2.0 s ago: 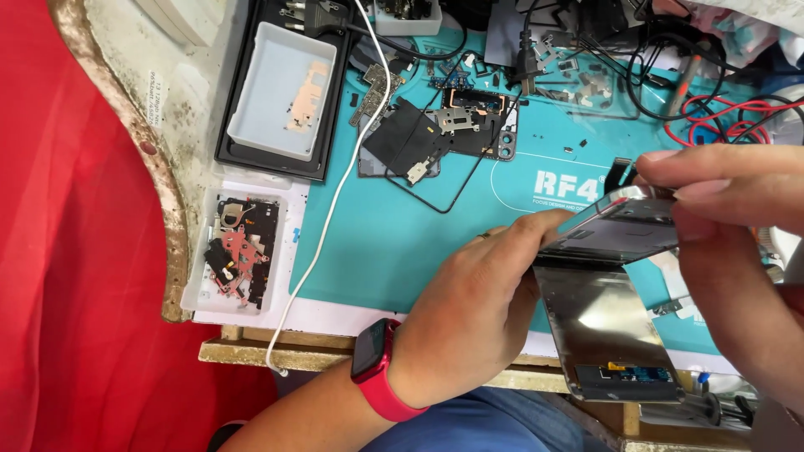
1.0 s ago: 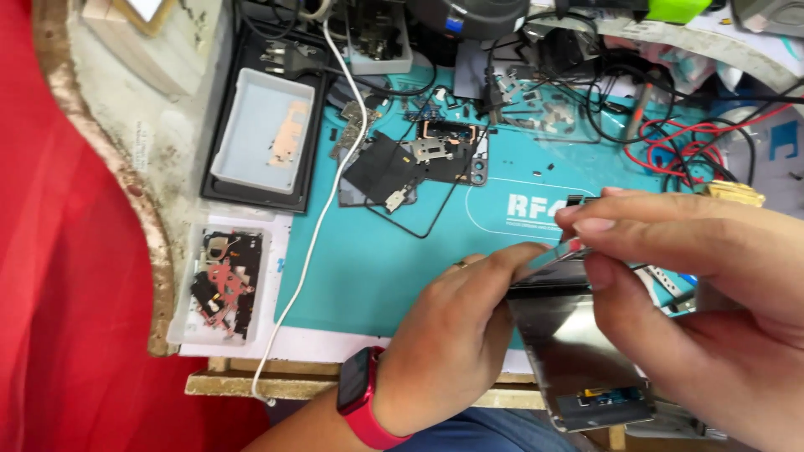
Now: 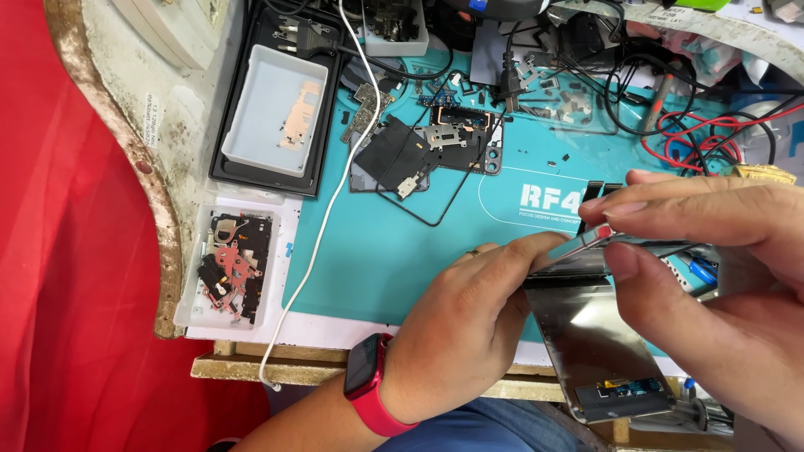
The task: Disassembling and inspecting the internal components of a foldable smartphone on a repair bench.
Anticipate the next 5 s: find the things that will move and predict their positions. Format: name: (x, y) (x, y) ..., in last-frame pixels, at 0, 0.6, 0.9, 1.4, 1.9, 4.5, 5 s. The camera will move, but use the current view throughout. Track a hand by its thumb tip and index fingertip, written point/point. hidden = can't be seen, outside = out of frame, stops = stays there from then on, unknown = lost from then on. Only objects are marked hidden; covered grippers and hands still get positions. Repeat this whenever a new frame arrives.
silver foldable smartphone with loose screen: (587, 289) (583, 290) (585, 293) (592, 293) (590, 289) (565, 274) (571, 275)
left hand: (511, 296)/(565, 242) (514, 295)/(564, 244) (521, 293)/(565, 248) (523, 293)/(571, 250) (531, 293)/(569, 248) (518, 272)/(550, 224) (515, 280)/(553, 230)
right hand: (610, 251)/(623, 220) (608, 249)/(628, 224) (614, 262)/(637, 226) (638, 266)/(653, 246) (653, 236)/(637, 248) unknown

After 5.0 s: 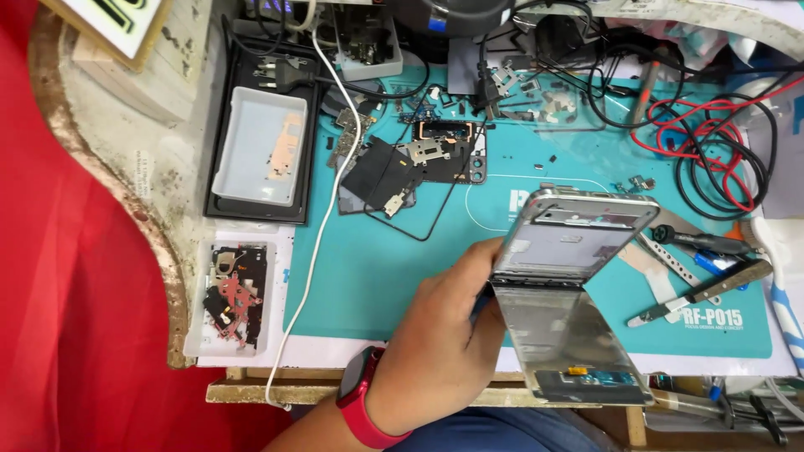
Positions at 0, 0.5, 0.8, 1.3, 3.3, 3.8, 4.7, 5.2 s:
silver foldable smartphone with loose screen: (553, 289) (562, 283) (562, 282) (563, 285) (585, 307) (589, 313) (563, 289) (555, 301)
black-handled scissors: hidden (685, 266) (647, 237) (648, 238) (759, 400) stops
left hand: (498, 297)/(530, 244) (509, 295)/(544, 246) (510, 296)/(538, 251) (510, 296)/(541, 246) (515, 318)/(557, 260) (515, 321)/(563, 267) (509, 296)/(542, 258) (514, 307)/(548, 250)

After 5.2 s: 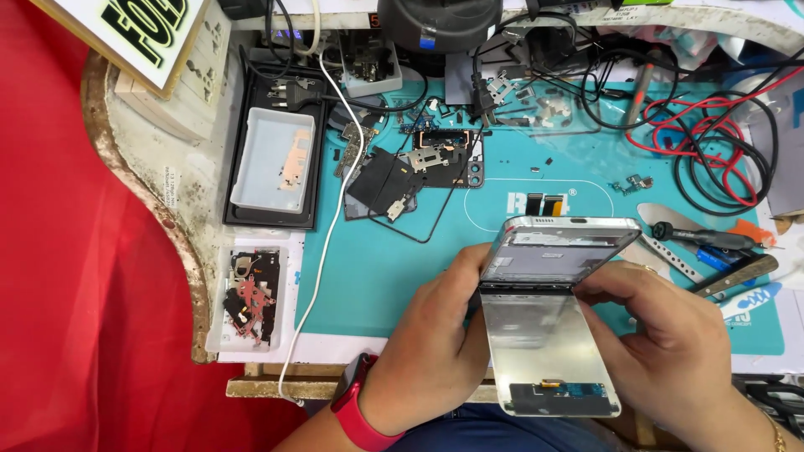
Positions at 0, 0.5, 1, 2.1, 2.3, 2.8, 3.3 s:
silver foldable smartphone with loose screen: (538, 299) (534, 305) (540, 304) (554, 316) (557, 319) (585, 338) (585, 357)
curved perforated metal tweezers: (671, 257) (671, 257) (671, 257) (671, 257) (671, 257) (688, 253) (734, 213)
dark-handled craft knife: (722, 282) (722, 282) (722, 282) (722, 282) (722, 282) (722, 311) (719, 301)
left hand: (493, 304)/(522, 248) (526, 338)/(486, 229) (524, 325)/(491, 240) (523, 327)/(494, 264) (530, 330)/(502, 268) (545, 338)/(524, 286) (554, 359)/(533, 317)
right hand: (579, 301)/(585, 286) (575, 305)/(577, 294) (577, 320)/(600, 276) (711, 314)/(667, 263) (801, 246)/(793, 235) (670, 273)/(674, 242) (730, 225)/(747, 205)

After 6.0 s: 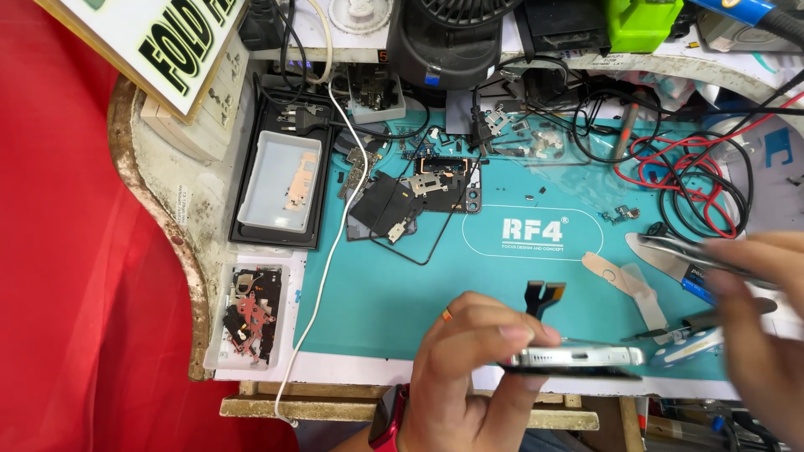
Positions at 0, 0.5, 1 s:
silver foldable smartphone with loose screen: (574, 360) (573, 402) (572, 391)
curved perforated metal tweezers: (710, 261) (644, 238) (644, 238)
left hand: (537, 365)/(521, 338) (553, 425)/(521, 376) (512, 427)/(525, 394)
right hand: (720, 273)/(714, 245) (593, 421)/(584, 346) (615, 425)/(579, 368)

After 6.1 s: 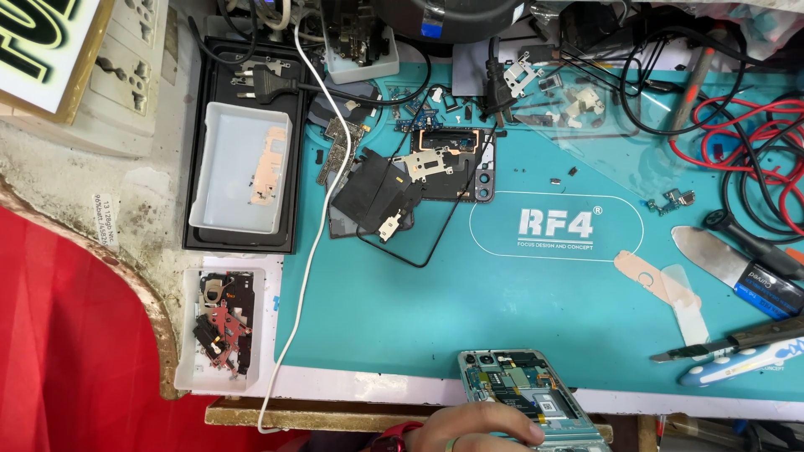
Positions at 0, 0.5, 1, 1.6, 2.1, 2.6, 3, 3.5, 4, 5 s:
silver foldable smartphone with loose screen: (534, 408) (550, 419) (580, 439) (608, 433) (579, 357) (584, 364) (585, 361) (581, 356) (582, 359) outside
curved perforated metal tweezers: hidden hidden (688, 359) (646, 277) stops

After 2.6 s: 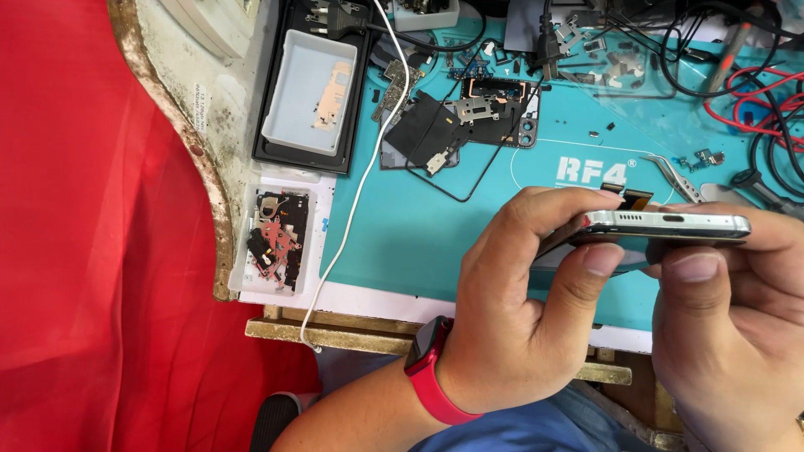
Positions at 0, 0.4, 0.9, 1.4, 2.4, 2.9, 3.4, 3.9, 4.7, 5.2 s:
silver foldable smartphone with loose screen: (641, 234) (642, 234) (637, 231) (637, 234) (596, 340) (581, 338) (602, 337) (664, 280) (659, 243) (657, 242)
left hand: (604, 246)/(608, 200) (603, 247)/(605, 202) (607, 239)/(606, 201) (616, 242)/(608, 205) (586, 412)/(613, 403) (582, 411)/(590, 411) (608, 398)/(623, 391) (615, 278)/(615, 241) (605, 259)/(609, 221) (605, 256)/(607, 219)
right hand: (695, 253)/(690, 221) (692, 249)/(695, 222) (685, 247)/(688, 223) (683, 247)/(690, 226) (783, 354)/outside (618, 436)/(680, 438) (704, 415)/(692, 359) (698, 302)/(701, 251) (696, 257)/(693, 242) (710, 262)/(693, 237)

